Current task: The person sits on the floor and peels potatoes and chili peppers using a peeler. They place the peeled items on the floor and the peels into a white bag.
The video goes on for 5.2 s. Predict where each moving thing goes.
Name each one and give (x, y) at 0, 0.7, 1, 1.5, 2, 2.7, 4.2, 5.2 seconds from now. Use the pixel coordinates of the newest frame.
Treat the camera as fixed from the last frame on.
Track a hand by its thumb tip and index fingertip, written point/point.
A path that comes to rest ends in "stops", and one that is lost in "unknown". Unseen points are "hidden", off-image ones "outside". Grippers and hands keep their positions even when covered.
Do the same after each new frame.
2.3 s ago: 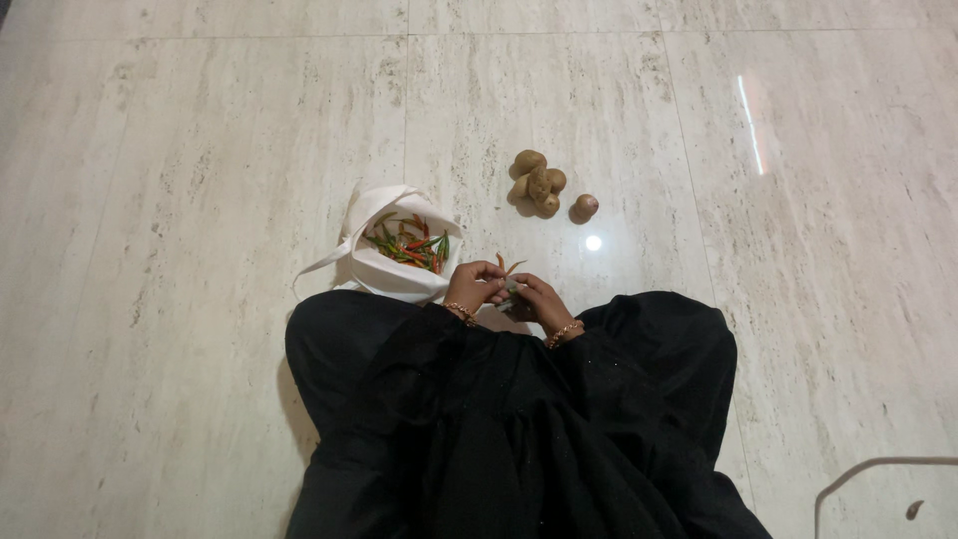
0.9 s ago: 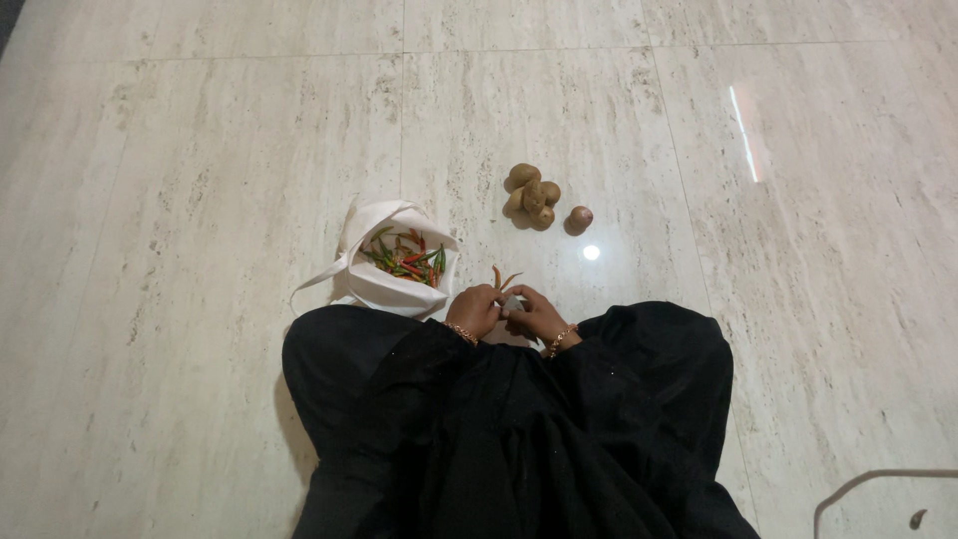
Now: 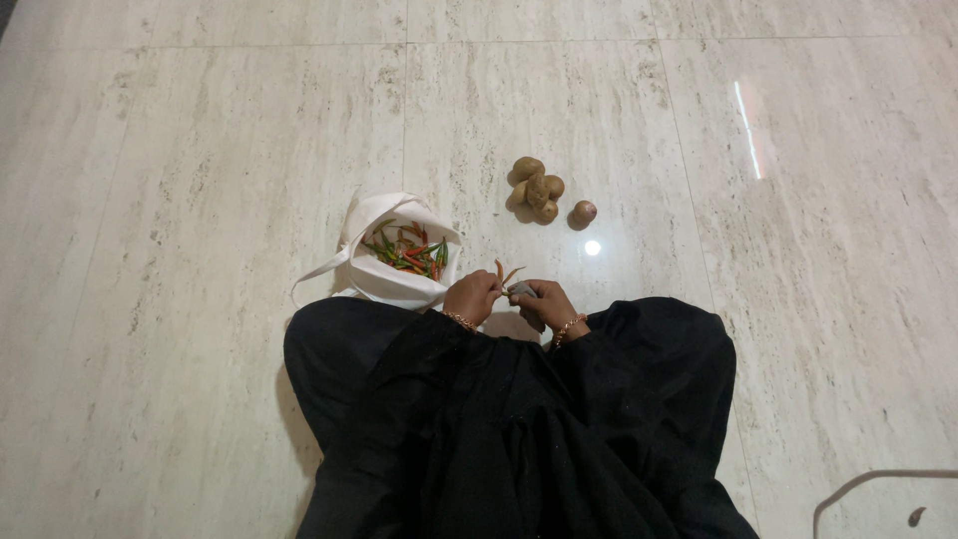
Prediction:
right hand: (514, 297)/(510, 294) (523, 291)/(519, 285) (525, 289)/(521, 285) (518, 292)/(517, 276) (513, 297)/(516, 286) (526, 285)/(532, 277) (513, 298)/(518, 288) (522, 284)/(529, 275)

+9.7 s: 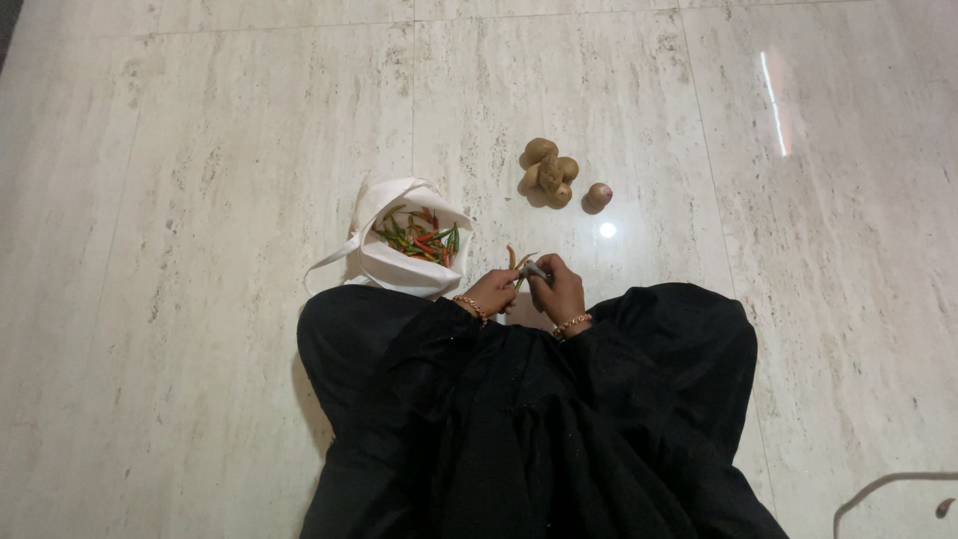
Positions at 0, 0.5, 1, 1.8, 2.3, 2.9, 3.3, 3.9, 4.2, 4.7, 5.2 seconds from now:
small grey cloth: (537, 273) (534, 273) (554, 264) (556, 266) (552, 265) (551, 267) (551, 270) (541, 274) (539, 272) (539, 273) (527, 278)
green chili pepper: (519, 279) (520, 276) (517, 274) hidden hidden hidden hidden (529, 248) stops
left hand: (513, 290)/(528, 276) (517, 286)/(528, 288) (510, 286)/(520, 277) (521, 281)/(518, 261) (515, 273)/(516, 261) (521, 263)/(524, 250) (525, 252)/(532, 238) (409, 247)/(404, 230) (425, 234)/(414, 235) (421, 234)/(415, 238) (514, 294)/(525, 298)
right hand: (533, 274)/(538, 266) (532, 276)/(538, 266) (549, 264)/(555, 256) (551, 265)/(559, 258) (547, 266)/(554, 260) (546, 267)/(553, 259) (547, 271)/(553, 264) (538, 273)/(544, 263) (536, 276)/(541, 266) (536, 276)/(541, 265) (526, 285)/(530, 271)

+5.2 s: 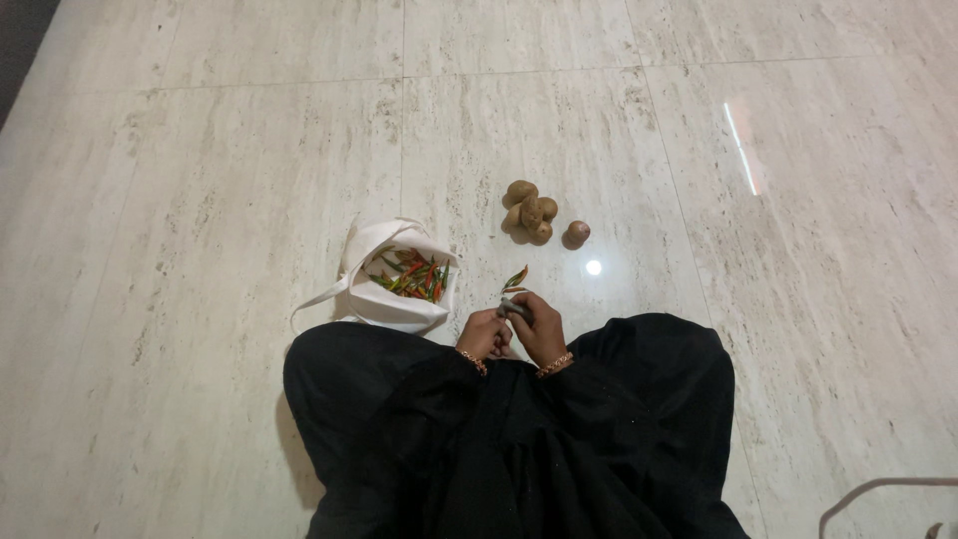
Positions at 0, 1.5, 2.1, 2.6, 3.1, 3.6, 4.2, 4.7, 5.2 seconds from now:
small red chili pepper: (500, 319) hidden (502, 318) (511, 314) (509, 308) (505, 310) (507, 307) stops
left hand: (501, 323)/(512, 328) (500, 318)/(513, 317) (502, 318)/(508, 314) (508, 319)/(514, 311) (504, 314)/(511, 303) stops

